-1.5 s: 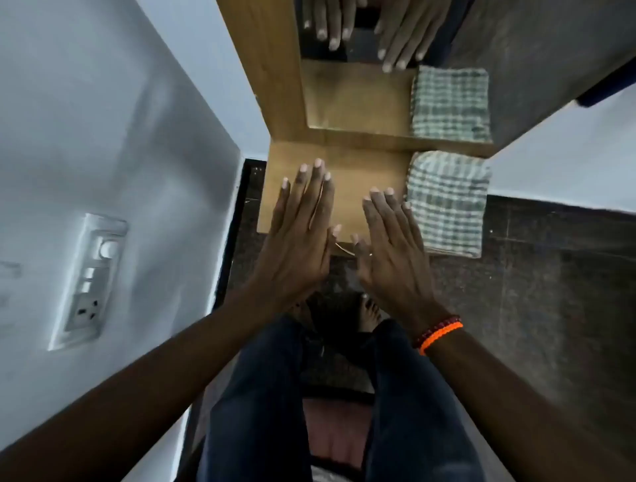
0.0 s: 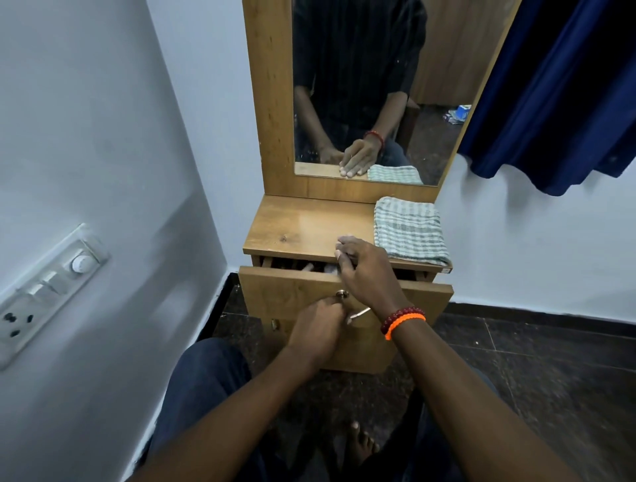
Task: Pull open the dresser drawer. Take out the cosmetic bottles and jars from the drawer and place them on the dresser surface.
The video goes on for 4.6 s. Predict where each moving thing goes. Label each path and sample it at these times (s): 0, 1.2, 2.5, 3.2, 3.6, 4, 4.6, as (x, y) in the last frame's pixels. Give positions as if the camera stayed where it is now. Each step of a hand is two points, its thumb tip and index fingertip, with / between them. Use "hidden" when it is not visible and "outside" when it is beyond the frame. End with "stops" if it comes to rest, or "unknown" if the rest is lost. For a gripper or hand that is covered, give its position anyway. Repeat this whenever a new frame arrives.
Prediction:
wooden drawer: (343, 290) (334, 354) (340, 347) stops
beige nail polish with black cap: hidden (255, 358) hidden (267, 210) (270, 197) (272, 187) (273, 180)
black lipstick tube: hidden (299, 373) (290, 379) (303, 208) (290, 184) (290, 181) (287, 179)
left hand: (348, 310)/(346, 313) outside (260, 349)/(261, 333) (271, 213)/(271, 203) (282, 199)/(280, 185) (265, 201)/(265, 187) (276, 206)/(266, 194)
right hand: (341, 255)/(337, 250) (343, 257)/(338, 252) (295, 371)/(282, 362) (302, 205)/(306, 196) (288, 189)/(292, 179) (287, 196)/(290, 195) (292, 242)/(291, 238)

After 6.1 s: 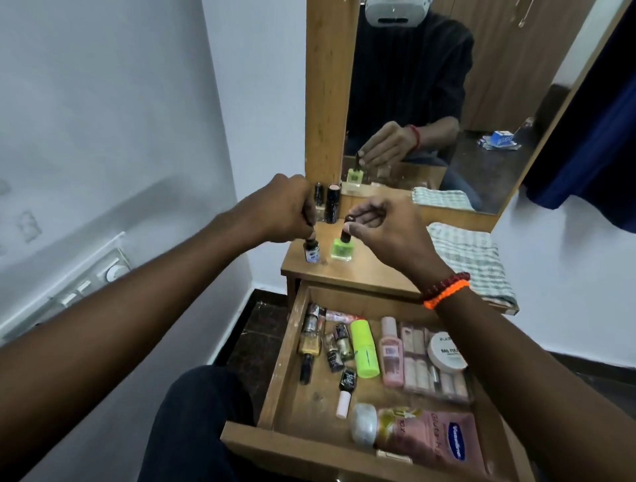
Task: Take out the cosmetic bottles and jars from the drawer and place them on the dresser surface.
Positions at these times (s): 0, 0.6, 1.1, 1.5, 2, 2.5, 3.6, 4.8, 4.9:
small dark bottle with white label: (311, 249) (312, 217) (313, 217) (314, 216) (314, 216) (314, 216) hidden hidden hidden
green nail polish with black cap: (343, 246) (333, 218) (338, 219) stops
yellow nail polish with black cap: (309, 350) (309, 350) (309, 350) (311, 340) (315, 325) (320, 305) (311, 212) (316, 204) (316, 204)
black nail polish with white cap: (346, 392) (346, 392) (346, 392) (346, 392) (347, 400) (340, 301) (333, 218) (333, 213) (333, 213)
left hand: (313, 235)/(314, 227) (311, 206)/(313, 195) (325, 232)/(320, 226) (321, 357)/(324, 339) (325, 352)/(326, 343) (315, 288)/(317, 277) (304, 210)/(312, 196) (335, 332)/(334, 331) (332, 340)/(334, 333)
right hand: (346, 226)/(352, 219) (335, 201)/(337, 195) (339, 232)/(343, 220) (352, 390)/(336, 394) (355, 389)/(340, 387) (343, 305)/(342, 298) (329, 212)/(336, 214) (348, 340)/(354, 335) (347, 345)/(355, 339)

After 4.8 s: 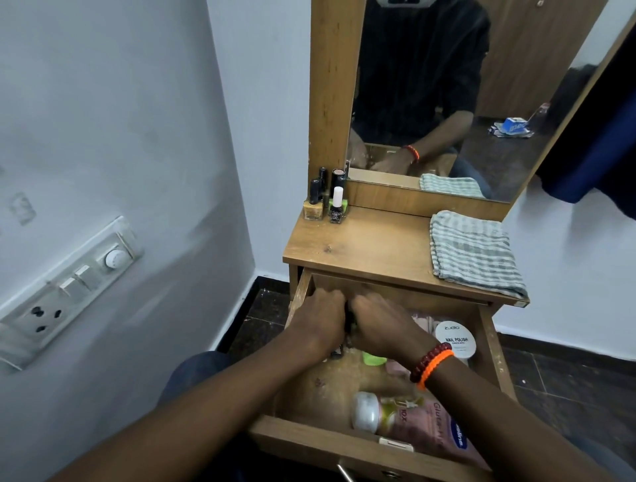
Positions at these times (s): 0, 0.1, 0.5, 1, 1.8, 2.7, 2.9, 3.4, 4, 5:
copper glitter nail polish: (337, 351) (336, 347) (331, 328) (324, 302) (310, 205) (310, 206) (311, 199) stops
gold glitter nail polish: hidden hidden hidden (348, 305) (336, 209) (332, 213) (332, 213) (332, 213) (332, 213) hidden
silver nail polish: (316, 304) (316, 304) (316, 304) (316, 304) (316, 304) (316, 304) (316, 304) hidden hidden (305, 212)
pink lip balm tube: (346, 305) (346, 305) (346, 305) (346, 305) (346, 305) (346, 305) (346, 305) (350, 302) (356, 299) (332, 211)
left hand: (337, 321)/(336, 319) (334, 329)/(336, 321) (337, 332)/(340, 329) (325, 296)/(325, 289) (314, 210)/(308, 200) (310, 224)/(301, 206) (327, 273)/(323, 268) (340, 297)/(344, 303) (345, 307)/(343, 305) (313, 223)/(299, 211)
right hand: (350, 329)/(356, 324) (349, 334)/(357, 328) (351, 345)/(349, 334) (338, 320)/(341, 301) (322, 215)/(335, 201) (332, 227)/(351, 207) (351, 251)/(355, 249) (355, 308)/(354, 310) (363, 303)/(364, 303) (327, 225)/(331, 227)

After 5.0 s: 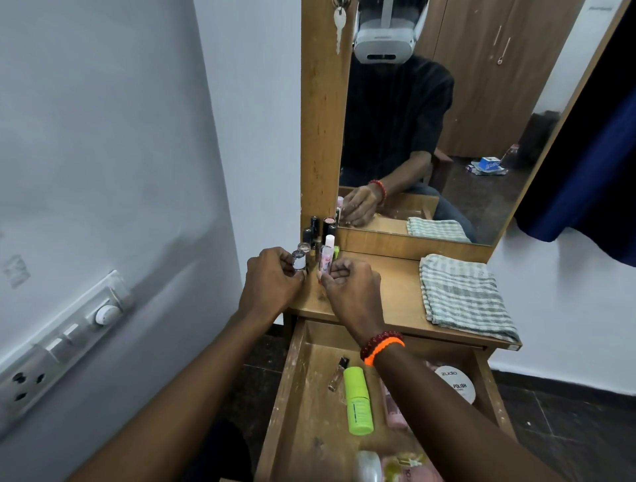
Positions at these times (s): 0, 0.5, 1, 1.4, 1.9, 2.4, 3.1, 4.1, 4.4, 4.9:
small lip gloss with black cap: (338, 374) (338, 374) (320, 328) (311, 304) (303, 283) (295, 279) stops
neon green roll-on bottle: (357, 400) (357, 400) (357, 400) (367, 402) (338, 296) (321, 273) stops
pink Vaseline lotion tube: (399, 469) (399, 469) (399, 469) (399, 469) (399, 469) (399, 469) (399, 469) (441, 481) (429, 297) (373, 210)
left hand: (307, 270)/(293, 260) (307, 277)/(293, 262) (345, 355)/(347, 360) (337, 353)/(336, 354) (306, 297)/(295, 298) (298, 290)/(292, 285) (292, 299)/(290, 288) (382, 481)/(387, 446) (385, 341)/(382, 322) (384, 262)/(355, 232)
right hand: (321, 273)/(325, 274) (323, 277)/(333, 274) (363, 390)/(381, 374) (351, 403)/(374, 385) (324, 308)/(342, 311) (310, 285)/(325, 280) (337, 303)/(350, 285) (466, 477)/(437, 429) (451, 283)/(456, 271) (376, 184)/(378, 167)

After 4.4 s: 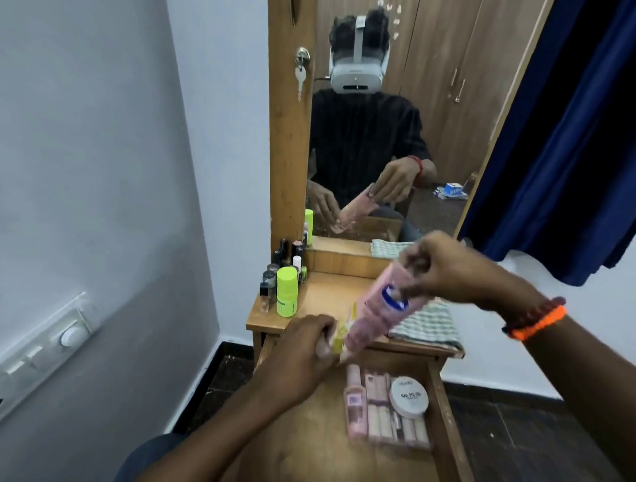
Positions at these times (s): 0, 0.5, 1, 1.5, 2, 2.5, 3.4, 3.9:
pink Vaseline lotion tube: (378, 310) (335, 234) (323, 237) stops
small pink bottle with white cap: (356, 403) (356, 403) (356, 403) (356, 403) (353, 372) (352, 371) (350, 244) (348, 252)
left hand: (343, 352)/(341, 335) (345, 281)/(319, 254) (348, 283)/(321, 257) (368, 339)/(373, 340) (363, 398)/(360, 387) (363, 388)/(357, 362) (355, 270)/(352, 264) (361, 277)/(357, 269)
right hand: (396, 298)/(400, 287) (338, 211)/(340, 196) (320, 214)/(314, 201) (341, 241)/(351, 244) (350, 361)/(363, 363) (345, 365)/(361, 367) (348, 229)/(357, 225) (346, 240)/(357, 228)

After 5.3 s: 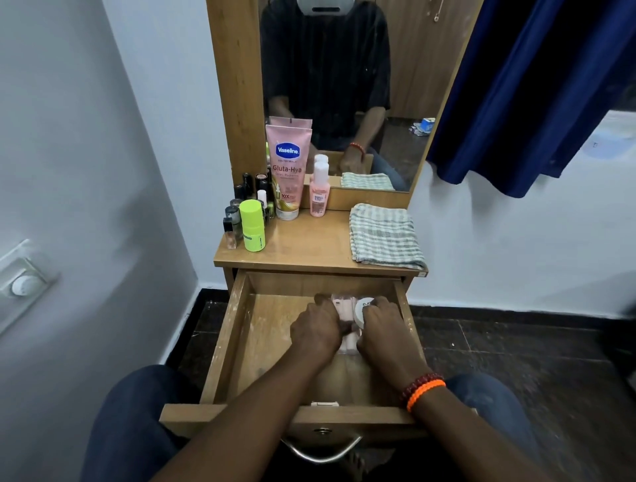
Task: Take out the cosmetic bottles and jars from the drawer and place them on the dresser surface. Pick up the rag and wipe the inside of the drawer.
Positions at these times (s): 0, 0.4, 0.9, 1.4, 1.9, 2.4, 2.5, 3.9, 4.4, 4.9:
checkered cloth: (385, 237) (385, 237) (385, 237) (385, 237) (385, 237) (385, 237) (385, 237) (415, 305) (398, 310) (410, 354)
clear box of pink press-on nails: (347, 323) (335, 336) (334, 334) (320, 255) (328, 243) (309, 240) stops
round white jar: (363, 311) (347, 318) (348, 316) (327, 235) (321, 224) (326, 222) stops
left hand: (345, 319)/(322, 304) (328, 326)/(307, 313) (321, 323)/(302, 320) (301, 246)/(284, 239) (293, 229)/(293, 231) (314, 228)/(313, 220) (362, 232)/(358, 223) (407, 360)/(416, 356) (256, 315)/(253, 317) (261, 341)/(232, 316)
right hand: (370, 338)/(367, 334) (355, 315)/(360, 310) (353, 316)/(359, 326) (331, 235)/(348, 232) (331, 220)/(342, 219) (365, 211)/(367, 216) (400, 211)/(401, 210) (413, 286)/(423, 288) (397, 307)/(395, 291) (413, 386)/(409, 346)

